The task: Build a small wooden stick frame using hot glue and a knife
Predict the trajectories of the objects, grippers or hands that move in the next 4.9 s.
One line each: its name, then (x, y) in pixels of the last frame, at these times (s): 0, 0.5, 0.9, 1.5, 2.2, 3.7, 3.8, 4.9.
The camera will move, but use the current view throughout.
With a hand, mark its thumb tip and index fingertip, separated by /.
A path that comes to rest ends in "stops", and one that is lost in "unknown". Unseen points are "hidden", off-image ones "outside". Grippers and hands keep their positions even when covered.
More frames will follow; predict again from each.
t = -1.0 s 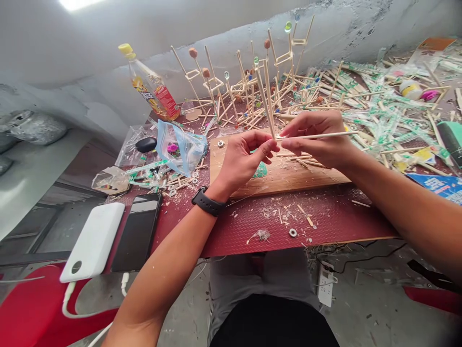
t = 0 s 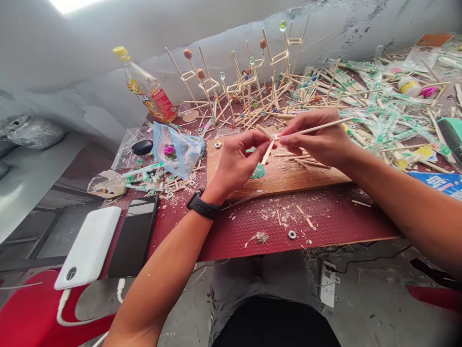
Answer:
glued three-stick wooden frame: (274, 140) (273, 140) (273, 141) (271, 142) (272, 140) (275, 143) (275, 142) (245, 132)
left hand: (281, 145)/(276, 149) (286, 142)/(273, 147) (288, 144)/(274, 148) (285, 147)/(274, 147) (284, 145)/(275, 149) (287, 142)/(279, 152) (286, 142)/(278, 152) (251, 131)/(249, 135)
right hand: (275, 144)/(281, 141) (274, 144)/(281, 143) (272, 147)/(281, 145) (271, 144)/(278, 143) (271, 141)/(281, 144) (273, 146)/(278, 145) (274, 146)/(278, 145) (284, 127)/(302, 153)

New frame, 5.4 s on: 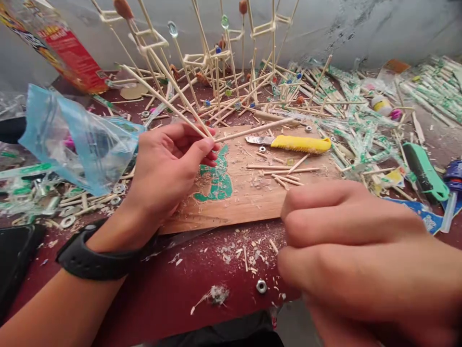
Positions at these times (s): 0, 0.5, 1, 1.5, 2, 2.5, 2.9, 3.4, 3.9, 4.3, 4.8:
glued three-stick wooden frame: (214, 141) (205, 141) (199, 152) (214, 166) (225, 160) (232, 166) (221, 183) (204, 162) (203, 161) (205, 157) (205, 152)
left hand: (216, 139)/(219, 138) (223, 143)/(221, 149) (234, 154)/(229, 159) (237, 162)/(234, 168) (234, 165)/(239, 166) (234, 167)/(242, 145) (255, 175)/(243, 174) (237, 159)/(227, 155) (232, 153)/(226, 145) (220, 151)/(223, 149) (219, 149)/(222, 147)

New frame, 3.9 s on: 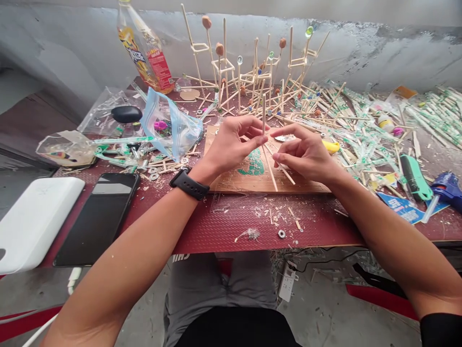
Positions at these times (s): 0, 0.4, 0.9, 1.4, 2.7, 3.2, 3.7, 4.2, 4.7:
glued three-stick wooden frame: (263, 141) (258, 141) (257, 139) (236, 133) (234, 134) (238, 127) stops
short wooden stick: hidden hidden hidden hidden (277, 139) (284, 145) (280, 143) (273, 151) (262, 135)
left hand: (272, 142)/(267, 137) (261, 141)/(262, 141) (259, 141)/(260, 140) (235, 129)/(236, 131) (230, 124)/(238, 115) (256, 165)/(256, 153) (243, 149)/(250, 140) (267, 154)/(269, 157) (253, 144)/(255, 148)
right hand: (271, 158)/(270, 139) (275, 148)/(275, 139) (286, 137)/(287, 137) (282, 155)/(285, 159) (277, 150)/(270, 136) (278, 147)/(269, 138) (276, 150)/(272, 138) (276, 146)/(282, 131) (255, 196)/(243, 197)

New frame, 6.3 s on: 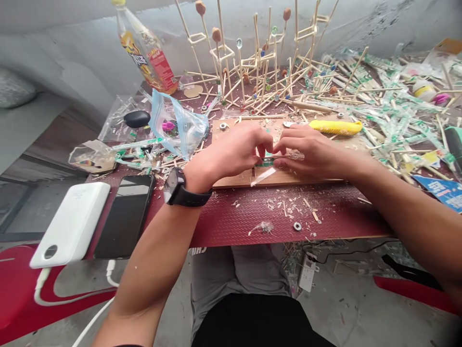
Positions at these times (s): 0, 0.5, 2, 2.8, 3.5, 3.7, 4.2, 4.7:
short wooden stick: (269, 156) (264, 158) (264, 158) (264, 158) (273, 140) (273, 138) (277, 137) (278, 139)
left hand: (254, 156)/(268, 160) (251, 147)/(269, 148) (251, 154)/(266, 154) (250, 154)/(266, 154) (268, 139)/(265, 150) (267, 138)/(263, 148) (271, 136)/(270, 152) (273, 138)/(270, 155)
right hand: (275, 160)/(276, 161) (275, 160)/(272, 166) (268, 159)/(270, 164) (269, 158)/(271, 162) (277, 142)/(277, 150) (278, 139)/(276, 147) (281, 137)/(283, 147) (281, 139)/(287, 153)

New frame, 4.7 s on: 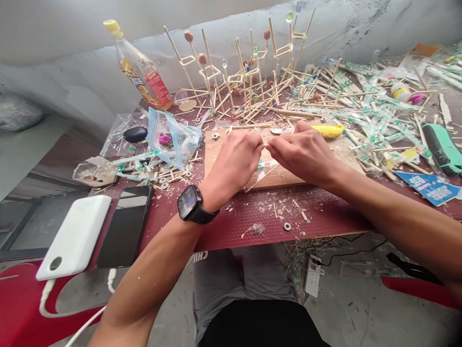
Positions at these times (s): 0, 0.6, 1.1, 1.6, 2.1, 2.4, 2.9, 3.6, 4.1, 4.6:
short wooden stick: (265, 146) (274, 134) (275, 142) (267, 145) (266, 153) (266, 156) (264, 162) (270, 154) stops
left hand: (260, 146)/(258, 161) (253, 142)/(259, 145) (259, 144)/(263, 144) (266, 153)/(266, 152) (271, 165)/(267, 164) (270, 165)/(267, 162) (266, 171)/(269, 163) (258, 154)/(264, 160) stops
right hand: (268, 146)/(275, 158) (274, 134)/(272, 140) (272, 132)/(274, 133) (266, 142)/(272, 139) (265, 154)/(266, 146) (264, 158)/(267, 158) (264, 166)/(267, 166) (269, 149)/(270, 153) (272, 153)/(274, 157) (271, 149)/(277, 153)

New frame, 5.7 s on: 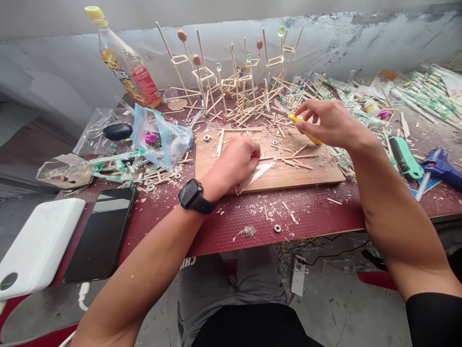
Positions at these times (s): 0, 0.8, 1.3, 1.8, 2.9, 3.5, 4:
yellow utility knife: (302, 125) (293, 144) (293, 144) (293, 144) hidden hidden hidden
tan pen: (283, 114) (293, 95) (302, 79) (283, 130) (280, 136) (281, 137) (283, 138)

